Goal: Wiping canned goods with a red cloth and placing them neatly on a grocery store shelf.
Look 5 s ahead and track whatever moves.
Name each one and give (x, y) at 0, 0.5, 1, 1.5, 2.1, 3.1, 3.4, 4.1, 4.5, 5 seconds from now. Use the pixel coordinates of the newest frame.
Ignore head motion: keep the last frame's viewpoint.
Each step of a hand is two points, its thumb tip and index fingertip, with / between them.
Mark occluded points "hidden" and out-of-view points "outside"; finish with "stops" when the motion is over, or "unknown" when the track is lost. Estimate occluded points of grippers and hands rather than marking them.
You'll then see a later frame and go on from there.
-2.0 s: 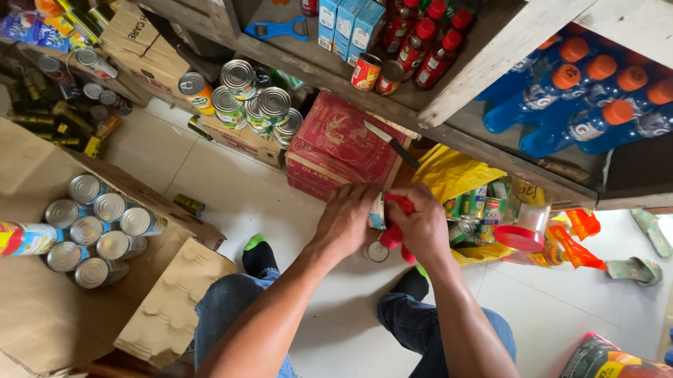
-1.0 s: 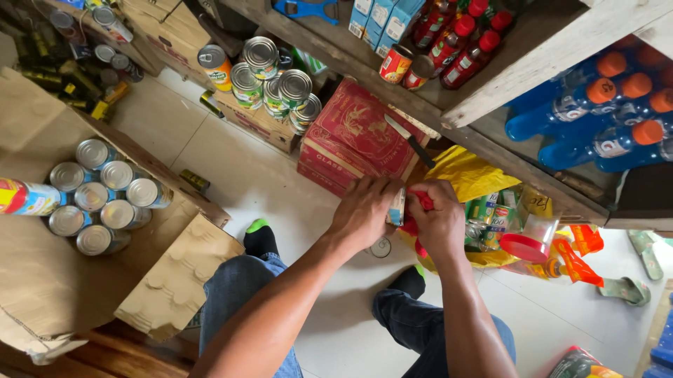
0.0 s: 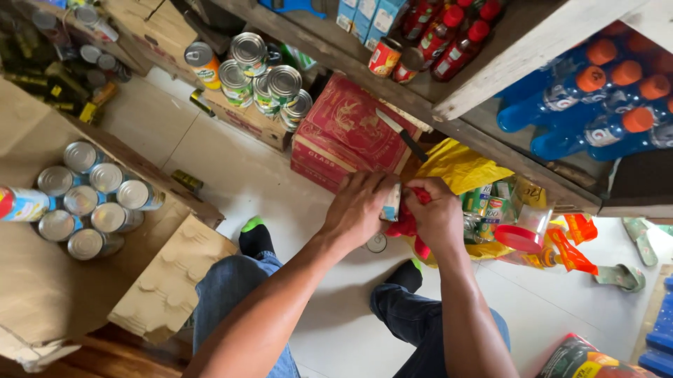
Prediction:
red cloth: (411, 218) (402, 242) (408, 215) (402, 223) (381, 215) (392, 215) (390, 211) (402, 180) (395, 186) (355, 234)
light blue Doreen milk can: (388, 202) (378, 190) (386, 199) (384, 202) (366, 168) (372, 171) (370, 173) (380, 194) (370, 184) (359, 166)
left hand: (381, 214)/(394, 180) (355, 195)/(384, 166) (381, 219)/(397, 174) (370, 207)/(391, 180) (365, 149)/(359, 161) (372, 149)/(372, 161) (373, 152)/(368, 162) (389, 171)/(384, 165) (377, 167)/(372, 157) (368, 156)/(346, 142)
right hand: (406, 194)/(408, 186) (395, 219)/(391, 207) (405, 185)/(406, 177) (395, 193)/(397, 182) (380, 195)/(387, 184) (392, 189)/(399, 180) (400, 184)/(405, 178) (403, 181)/(400, 167) (387, 188)/(397, 165) (383, 180)/(367, 192)

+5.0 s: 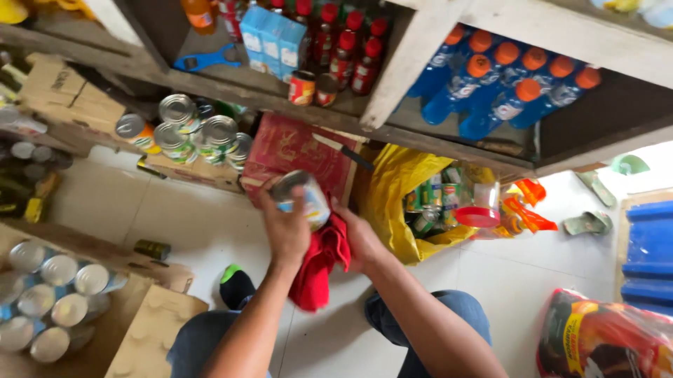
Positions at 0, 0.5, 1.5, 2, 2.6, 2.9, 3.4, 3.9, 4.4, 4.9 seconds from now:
red cloth: (321, 262) (344, 252) (348, 248) (384, 226) (397, 231) (525, 115) (670, 75) (625, 43) outside outside
light blue Doreen milk can: (302, 200) (342, 194) (329, 190) (378, 180) (393, 179) outside outside outside outside outside
left hand: (306, 189)/(284, 180) (361, 213)/(326, 171) (357, 205)/(315, 171) (374, 201)/(363, 165) (381, 200)/(374, 168) (557, 1)/outside outside outside outside outside
right hand: (332, 204)/(322, 218) (357, 191)/(349, 207) (347, 245)/(349, 187) (381, 213)/(387, 188) (398, 212)/(401, 184) (542, 75)/outside outside outside outside outside

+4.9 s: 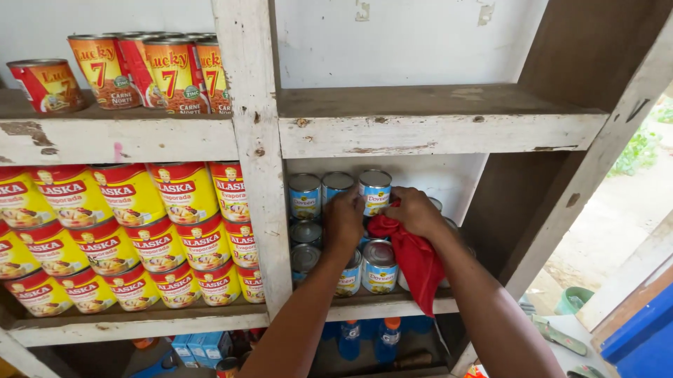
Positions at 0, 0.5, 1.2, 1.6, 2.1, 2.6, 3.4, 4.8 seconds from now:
red cloth: (412, 257) (410, 258) (414, 251) outside outside outside outside outside
left hand: (363, 199)/(361, 186) (360, 209)/(363, 202) (370, 253)/(369, 228) outside outside outside outside outside
right hand: (382, 212)/(385, 196) (381, 209)/(390, 199) (430, 204)/(430, 200) outside outside outside outside outside

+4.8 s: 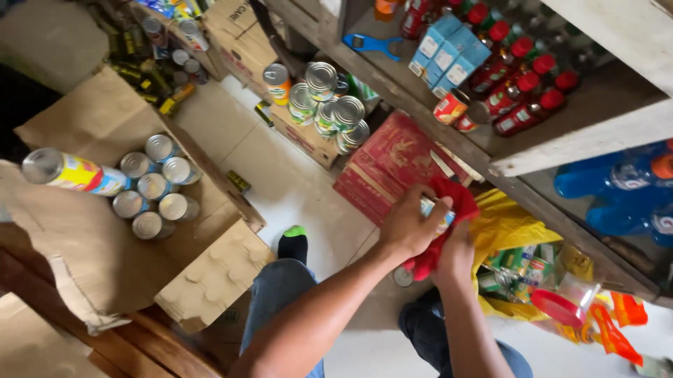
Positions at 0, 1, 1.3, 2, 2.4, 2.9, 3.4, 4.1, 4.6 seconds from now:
red cloth: (446, 220) (431, 228) (428, 253) (432, 226) (457, 229) (452, 228) (449, 232) (449, 230) (436, 229)
light blue Doreen milk can: (435, 212) (415, 212) (438, 231) (430, 219) (442, 229) (432, 216) (432, 222) (438, 233) (431, 218)
left hand: (450, 206)/(436, 201) (422, 205)/(415, 203) (445, 223)/(433, 221) (435, 212)/(423, 210) (456, 219)/(446, 219) (456, 205)/(448, 206) (450, 217)/(439, 214) (445, 210)/(444, 212) (432, 204)/(432, 203)
right hand: (460, 216)/(447, 227) (427, 241)/(442, 211) (472, 225)/(445, 226) (453, 222)/(434, 223) (471, 225)/(461, 225) (449, 227)/(454, 217) (449, 221)/(452, 216) (451, 223)/(451, 214) (444, 215)/(448, 203)

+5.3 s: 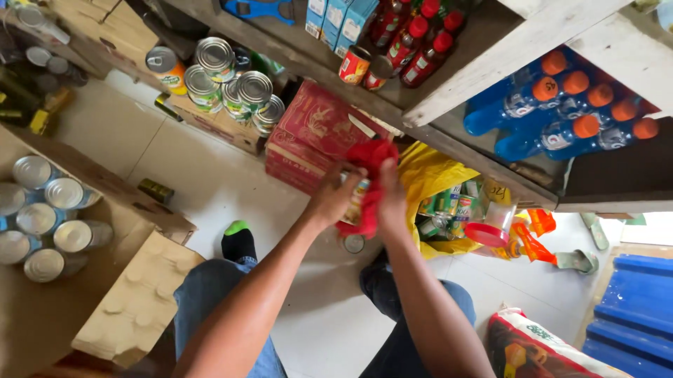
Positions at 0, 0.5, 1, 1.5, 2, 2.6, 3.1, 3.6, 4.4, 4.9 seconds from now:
red cloth: (372, 178) (358, 185) (343, 205) (343, 190) (336, 222) (343, 225) (355, 234) (361, 214) (352, 216) (346, 215)
light blue Doreen milk can: (354, 195) (343, 175) (334, 171) (324, 168) (333, 180) (340, 179) (358, 197) (355, 197) (347, 199) (341, 195)
left hand: (364, 173)/(363, 174) (355, 166)/(350, 169) (347, 161)/(338, 162) (339, 160)/(331, 157) (336, 163)/(334, 162) (340, 163)/(333, 166) (362, 175)/(360, 175) (353, 173)/(346, 176) (355, 178)/(351, 178) (351, 178)/(349, 177)
right hand: (386, 160)/(380, 166) (375, 172)/(362, 173) (357, 183)/(355, 171) (333, 194)/(342, 172) (356, 171)/(344, 186) (357, 184)/(352, 181) (382, 167)/(359, 179) (385, 174)/(363, 171) (379, 181)/(365, 179) (365, 193)/(365, 177)

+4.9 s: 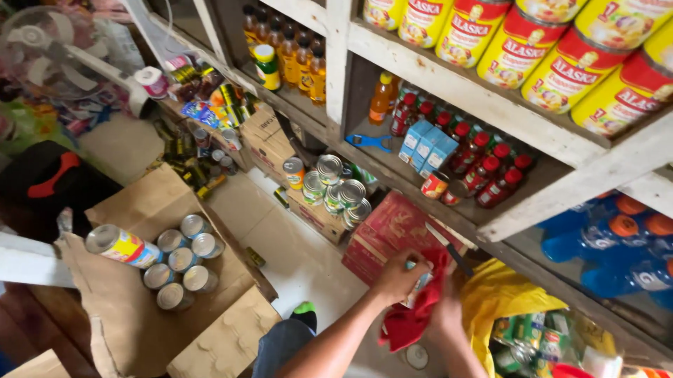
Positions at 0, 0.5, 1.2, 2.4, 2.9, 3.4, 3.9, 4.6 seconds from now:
red cloth: (419, 305) (421, 292) (420, 292) (426, 294) (428, 280) (416, 286) (396, 304) (418, 289)
light blue Doreen milk can: (417, 281) (419, 264) (414, 266) (423, 276) (416, 265) (408, 258) (404, 252) (413, 258)
left hand: (428, 267)/(426, 266) (433, 264)/(431, 258) (422, 257)/(415, 259) (436, 265)/(446, 269) (426, 263)/(433, 265) (419, 254)/(419, 265) (411, 244)/(410, 250) (424, 259)/(428, 260)
right hand: (440, 285)/(441, 270) (430, 272)/(441, 269) (426, 285)/(427, 270) (460, 265)/(437, 274) (448, 263)/(435, 259) (426, 268)/(426, 251) (415, 277)/(408, 273) (432, 274)/(425, 271)

